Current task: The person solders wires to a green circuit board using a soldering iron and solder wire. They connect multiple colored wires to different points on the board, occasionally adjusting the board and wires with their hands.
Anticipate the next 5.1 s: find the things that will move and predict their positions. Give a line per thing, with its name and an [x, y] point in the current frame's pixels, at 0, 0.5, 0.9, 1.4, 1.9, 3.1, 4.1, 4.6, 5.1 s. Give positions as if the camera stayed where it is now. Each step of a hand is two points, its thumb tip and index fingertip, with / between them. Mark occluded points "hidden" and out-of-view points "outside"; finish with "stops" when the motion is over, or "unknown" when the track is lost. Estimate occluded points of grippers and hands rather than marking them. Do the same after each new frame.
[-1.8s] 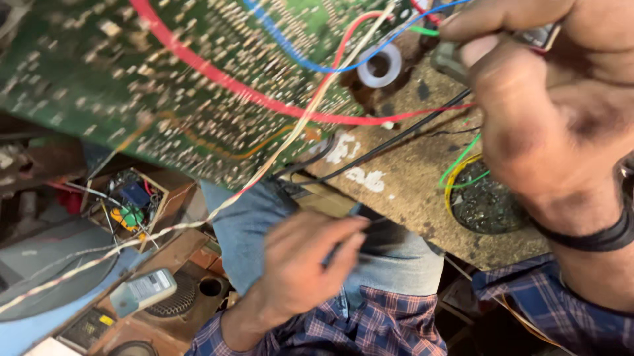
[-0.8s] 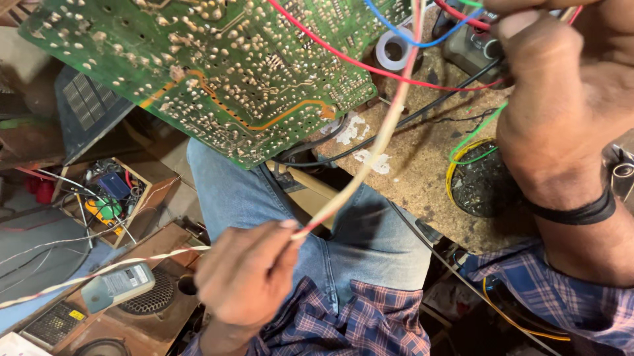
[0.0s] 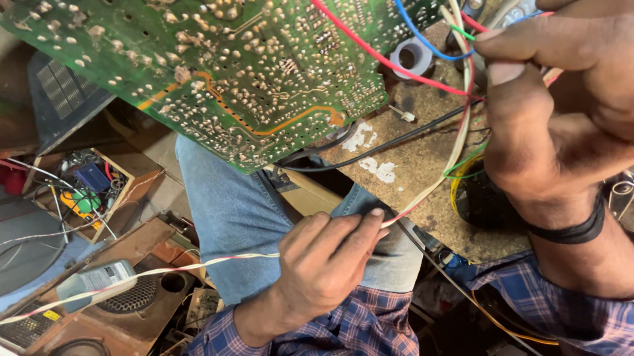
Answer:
thin green wire: [464, 162] [378, 169] [424, 183] [431, 178] [377, 60] [625, 32] [625, 54] [619, 54] [621, 83]
cream and red twisted cable: [267, 255] [268, 252] [266, 253] [265, 250] [266, 253] [262, 261] [262, 266] [261, 266] [268, 265]
left hand: [380, 228]/[376, 211] [379, 223]/[373, 208] [377, 222]/[370, 208] [377, 218]/[368, 206] [368, 219]/[369, 206] [365, 231]/[366, 216] [366, 233]/[367, 217] [366, 231]/[365, 217] [367, 230]/[366, 223]
right hand: [518, 58]/[501, 52] [409, 172]/[403, 172] [450, 110]/[430, 87] [460, 97]/[446, 74] [448, 87]/[405, 71] [442, 66]/[381, 27] [437, 65]/[371, 27] [423, 69]/[356, 36] [399, 56]/[354, 24]

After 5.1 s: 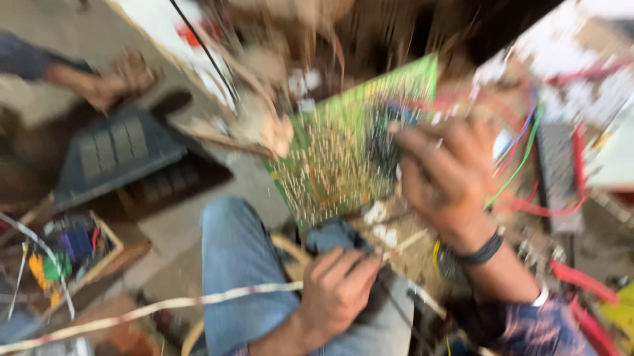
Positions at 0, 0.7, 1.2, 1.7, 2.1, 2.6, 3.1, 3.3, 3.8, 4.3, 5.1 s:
thin green wire: [515, 173] [516, 181] [511, 182] [503, 174] [503, 170] [499, 168] [499, 171] [514, 136] [514, 173] [504, 175] [507, 176]
cream and red twisted cable: [289, 287] [287, 291] [286, 288] [288, 281] [287, 280] [287, 278] [287, 279] [287, 277] [288, 272] [291, 268] [286, 264]
left hand: [373, 264]/[375, 256] [372, 269]/[376, 257] [371, 272]/[376, 256] [371, 266]/[374, 253] [372, 264]/[374, 253] [372, 263]/[374, 251] [372, 263]/[374, 250] [370, 263]/[374, 247] [386, 272]/[368, 250] [378, 267]/[369, 258] [364, 258]/[354, 249]
right hand: [413, 147]/[397, 128] [400, 154]/[383, 135] [404, 146]/[387, 127] [407, 142]/[389, 123] [406, 141]/[388, 123] [405, 141]/[387, 123] [404, 141]/[388, 122] [420, 135]/[411, 121] [419, 276]/[394, 254] [419, 282]/[389, 259] [414, 268]/[403, 245]

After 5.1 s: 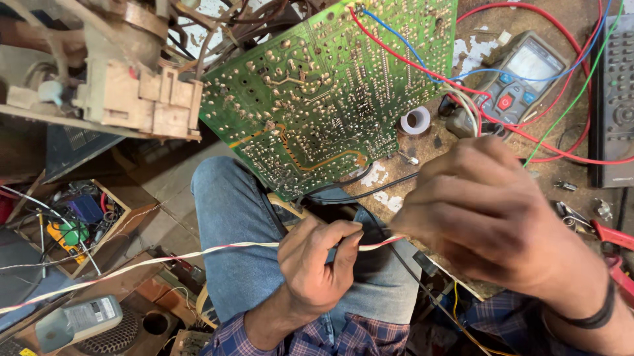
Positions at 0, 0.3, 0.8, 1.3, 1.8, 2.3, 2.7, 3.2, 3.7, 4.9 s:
thin green wire: [557, 122] [529, 139] [444, 150] [430, 125] [431, 125] [431, 124] [429, 127] [426, 130] [562, 117] [459, 123]
cream and red twisted cable: [269, 244] [269, 240] [274, 232] [280, 229] [278, 231] [278, 230] [277, 232] [276, 234] [272, 235] [278, 221]
left hand: [362, 231]/[349, 221] [364, 229]/[353, 223] [391, 239]/[364, 212] [401, 237]/[378, 217] [398, 233]/[376, 216] [396, 232]/[376, 217] [394, 235]/[373, 218] [394, 235]/[373, 220] [389, 234]/[370, 225] [385, 218]/[365, 206]
right hand: [420, 246]/[406, 220] [386, 240]/[368, 222] [418, 129]/[426, 133] [413, 106]/[418, 106] [410, 107]/[416, 107] [409, 105]/[415, 107] [407, 108]/[415, 110] [405, 111]/[412, 115] [404, 113]/[409, 110] [444, 102]/[454, 108]

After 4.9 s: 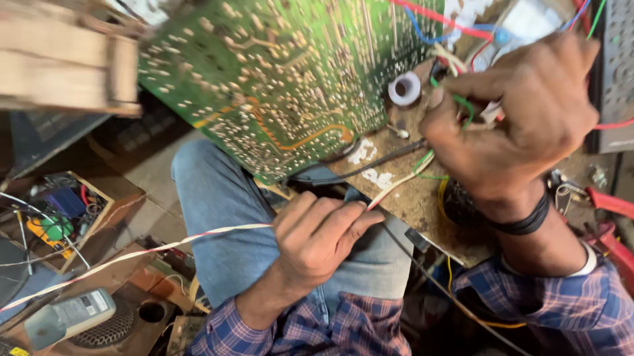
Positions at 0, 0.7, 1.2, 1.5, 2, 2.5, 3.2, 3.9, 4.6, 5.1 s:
thin green wire: [468, 109] [477, 98] [534, 159] [483, 143] [467, 133] [455, 130] [449, 135] [448, 134] [445, 129] [454, 127]
cream and red twisted cable: [263, 225] [272, 212] [274, 214] [270, 218] stops
left hand: [382, 217]/[359, 205] [383, 214]/[363, 198] [383, 216]/[364, 203] [383, 213]/[362, 201] [380, 208]/[363, 192] [381, 211]/[367, 193] stops
right hand: [450, 84]/[462, 91] [467, 75]/[484, 71] [583, 73]/[568, 73] [500, 38]/[492, 40] [458, 35]/[459, 21] [454, 29]/[457, 17] [455, 26]/[461, 32] [454, 28]/[456, 31] [457, 24]/[460, 27] [465, 11]/[462, 15]

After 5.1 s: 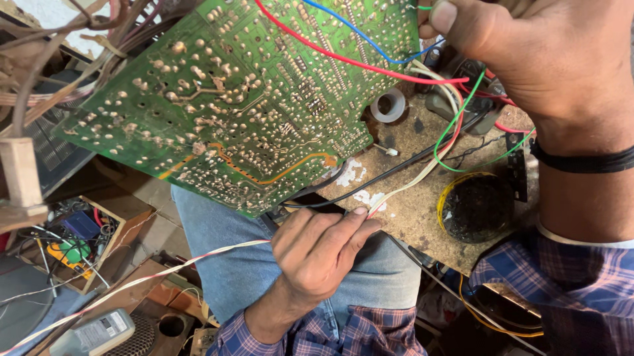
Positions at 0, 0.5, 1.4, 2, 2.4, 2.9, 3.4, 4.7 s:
thin green wire: [445, 134] [449, 134] [452, 131] [450, 134] [441, 119] [516, 200] [522, 90] [436, 136]
cream and red twisted cable: [259, 242] [260, 243] [260, 242] [258, 244] [257, 243] [255, 247] [241, 248] [267, 239]
left hand: [379, 223]/[361, 210] [381, 226]/[364, 211] [383, 226]/[365, 211] [380, 225]/[363, 211] [378, 223]/[360, 211] [372, 225]/[356, 211] [360, 237]/[338, 215] [383, 219]/[366, 204]
right hand: [444, 8]/[441, 12] [453, 14]/[451, 12] [456, 13]/outside [459, 10]/outside outside [447, 147]/[451, 129] [391, 246]/[379, 228] outside

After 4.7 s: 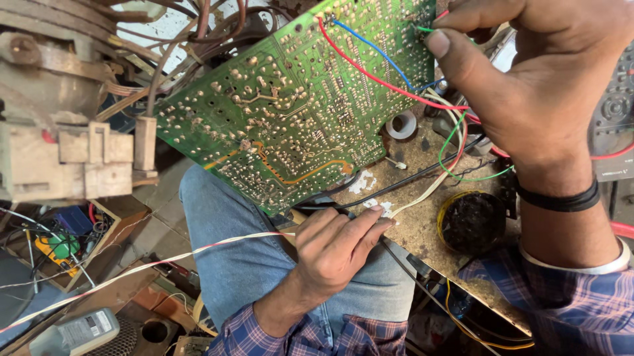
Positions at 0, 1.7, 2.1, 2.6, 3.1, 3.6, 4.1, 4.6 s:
thin green wire: [444, 148] hidden [532, 209] [469, 164] [452, 167] [443, 163] [442, 165] [510, 192]
thin red wire: [381, 82] [381, 82] [369, 89] [434, 45] [347, 83] [352, 71] [352, 70] [364, 68]

